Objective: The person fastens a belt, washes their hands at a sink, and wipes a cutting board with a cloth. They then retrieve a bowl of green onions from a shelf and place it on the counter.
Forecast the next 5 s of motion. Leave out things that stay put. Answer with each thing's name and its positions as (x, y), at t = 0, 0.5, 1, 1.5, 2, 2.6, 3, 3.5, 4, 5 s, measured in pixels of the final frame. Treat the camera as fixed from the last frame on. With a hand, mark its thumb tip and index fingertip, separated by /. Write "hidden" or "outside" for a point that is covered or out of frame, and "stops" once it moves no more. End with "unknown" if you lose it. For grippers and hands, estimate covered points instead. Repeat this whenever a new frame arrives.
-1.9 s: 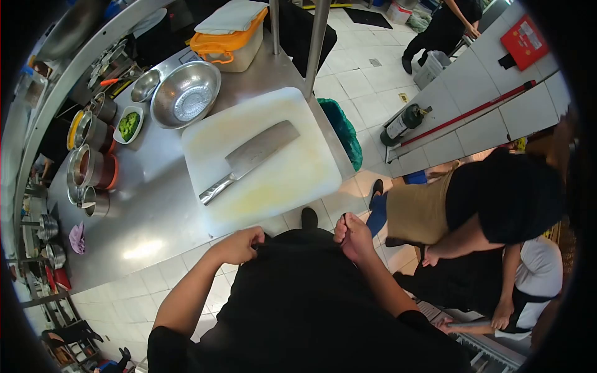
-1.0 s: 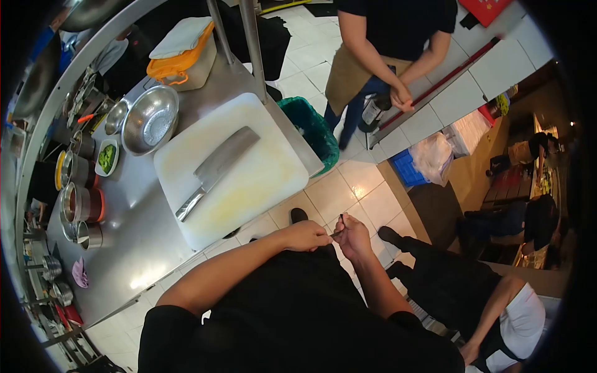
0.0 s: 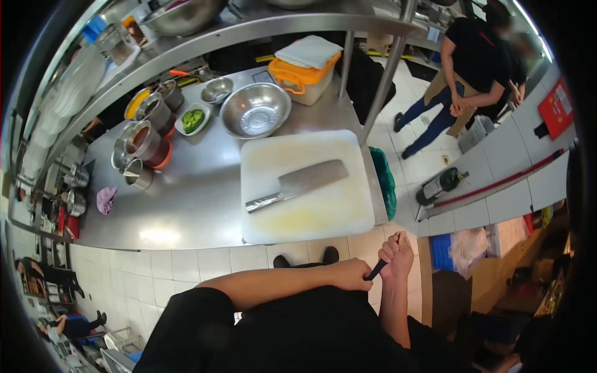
small steel bowl: (216, 90) (216, 90) (216, 90) (216, 90) (216, 90) (216, 90) (172, 151) (132, 232) (110, 278) (105, 235)
purple cloth: (106, 200) (106, 200) (106, 200) (106, 200) (106, 200) (106, 200) (106, 200) (106, 200) (104, 200) (124, 225)
left hand: (370, 283)/(356, 278) (339, 272)/(337, 272) (321, 275)/(322, 270) (243, 301)/(244, 300) (237, 288)/(239, 287) (214, 253)/(214, 250) (191, 295)/(189, 292) (109, 251)/(120, 242) (99, 289)/(103, 273) (91, 228)/(102, 224)
right hand: (405, 229)/(397, 236) (394, 248)/(390, 254) (370, 264)/(370, 266) (321, 276)/(312, 274) (303, 278)/(301, 277) (208, 115)/(212, 118) (230, 89)/(231, 91) (125, 216)/(128, 216) (98, 211)/(94, 198) (107, 232)/(109, 217)

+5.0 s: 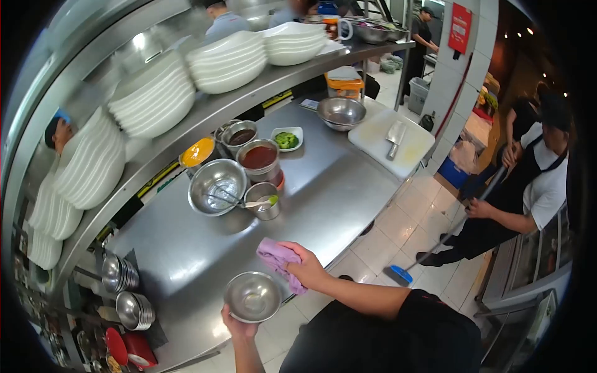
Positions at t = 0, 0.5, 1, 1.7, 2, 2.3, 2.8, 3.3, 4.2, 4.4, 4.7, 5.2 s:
small steel bowl: (253, 297) (359, 203) (401, 168) (411, 115) (425, 94) (417, 81) (421, 82) (385, 128) (273, 308) (270, 275) (201, 286) (131, 305)
purple cloth: (280, 260) (410, 165) (401, 166) (402, 114) (416, 105) (420, 106) (422, 107) (422, 107) (319, 222) (302, 234) (284, 241) (245, 266)
left hand: (221, 303)/(236, 287) (342, 217)/(342, 205) (391, 182)/(381, 160) (402, 116)/(401, 102) (416, 92)/(422, 84) (413, 84)/(419, 77) (413, 84)/(417, 72) (380, 137)/(367, 118) (283, 328)/(269, 326) (268, 294)/(265, 291) (205, 303)/(203, 302) (158, 317)/(163, 312)
right hand: (284, 265)/(276, 245) (418, 169)/(411, 152) (402, 171)/(394, 157) (409, 117)/(404, 112) (417, 102)/(413, 98) (418, 105)/(415, 103) (424, 106)/(420, 102) (423, 107)/(416, 99) (319, 219)/(300, 213) (304, 252)/(288, 243) (287, 253)/(275, 248) (243, 261)/(232, 254)

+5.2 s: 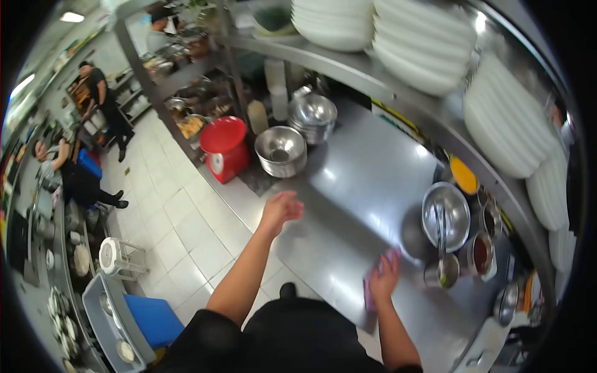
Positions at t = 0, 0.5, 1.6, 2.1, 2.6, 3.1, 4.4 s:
purple cloth: (379, 280) (237, 287) (327, 315) hidden hidden hidden hidden
left hand: (289, 190)/(294, 192) (209, 312)/(209, 310) outside outside unknown
right hand: (377, 268)/(382, 255) (249, 266)/(238, 263) outside outside outside unknown

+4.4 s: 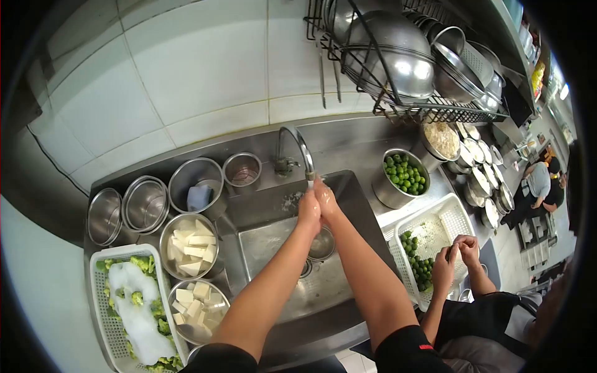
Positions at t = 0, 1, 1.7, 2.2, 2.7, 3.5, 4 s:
left hand: (308, 180)/(317, 182) (320, 186)/(316, 189) (313, 187)/(322, 192) (309, 168)/(322, 176) (312, 178)/(314, 183) (305, 167)/(311, 171) (307, 253)/(299, 252)
right hand: (315, 173)/(302, 181) (315, 182)/(298, 185) (300, 185)/(299, 189) (300, 207)/(310, 182) (303, 207)/(301, 200) (312, 256)/(313, 250) (335, 253)/(333, 261)

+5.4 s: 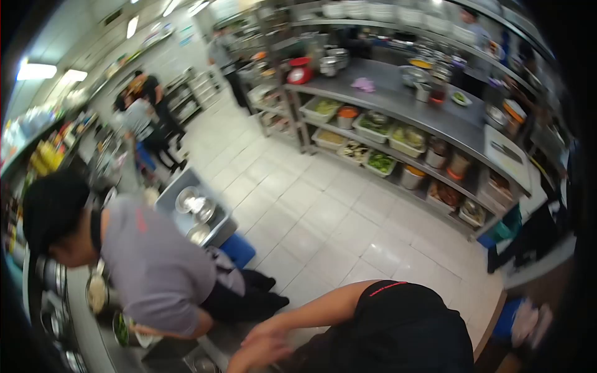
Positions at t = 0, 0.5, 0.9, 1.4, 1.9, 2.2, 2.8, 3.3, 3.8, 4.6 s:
purple cloth: (364, 85) (364, 85) (364, 85) (363, 88) (391, 112) (393, 115) (426, 125) (464, 146) (470, 138) (520, 170)
steel cleaver: (506, 152) (506, 152) (506, 152) (506, 152) (506, 152) (506, 152) (506, 152) (509, 153) (509, 151) (545, 192)
left hand: (288, 353)/(286, 351) (325, 258)/(320, 257) unknown
right hand: (247, 342)/(250, 350) (436, 234)/(427, 238) unknown

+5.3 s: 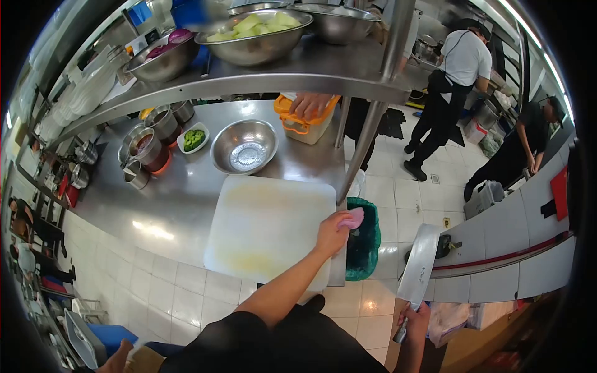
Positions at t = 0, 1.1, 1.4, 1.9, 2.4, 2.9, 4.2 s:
purple cloth: (352, 219) (396, 231) (359, 215) (371, 226) (303, 189) (239, 239) (174, 204)
steel cleaver: (417, 274) (387, 282) (402, 268) (378, 270) (397, 280) (403, 272) (271, 219)
left hand: (338, 222)/(344, 211) (393, 231)/(400, 214) (360, 215)/(363, 201) (360, 224)/(364, 218) (300, 200)/(304, 191) (241, 241)/(244, 233) (173, 200)/(172, 194)
right hand: (406, 303)/(406, 306) (377, 308)/(375, 300) (392, 313)/(400, 304) (391, 306)/(395, 299) (397, 319)/(403, 314) (402, 308)/(409, 305) (286, 253)/(294, 246)

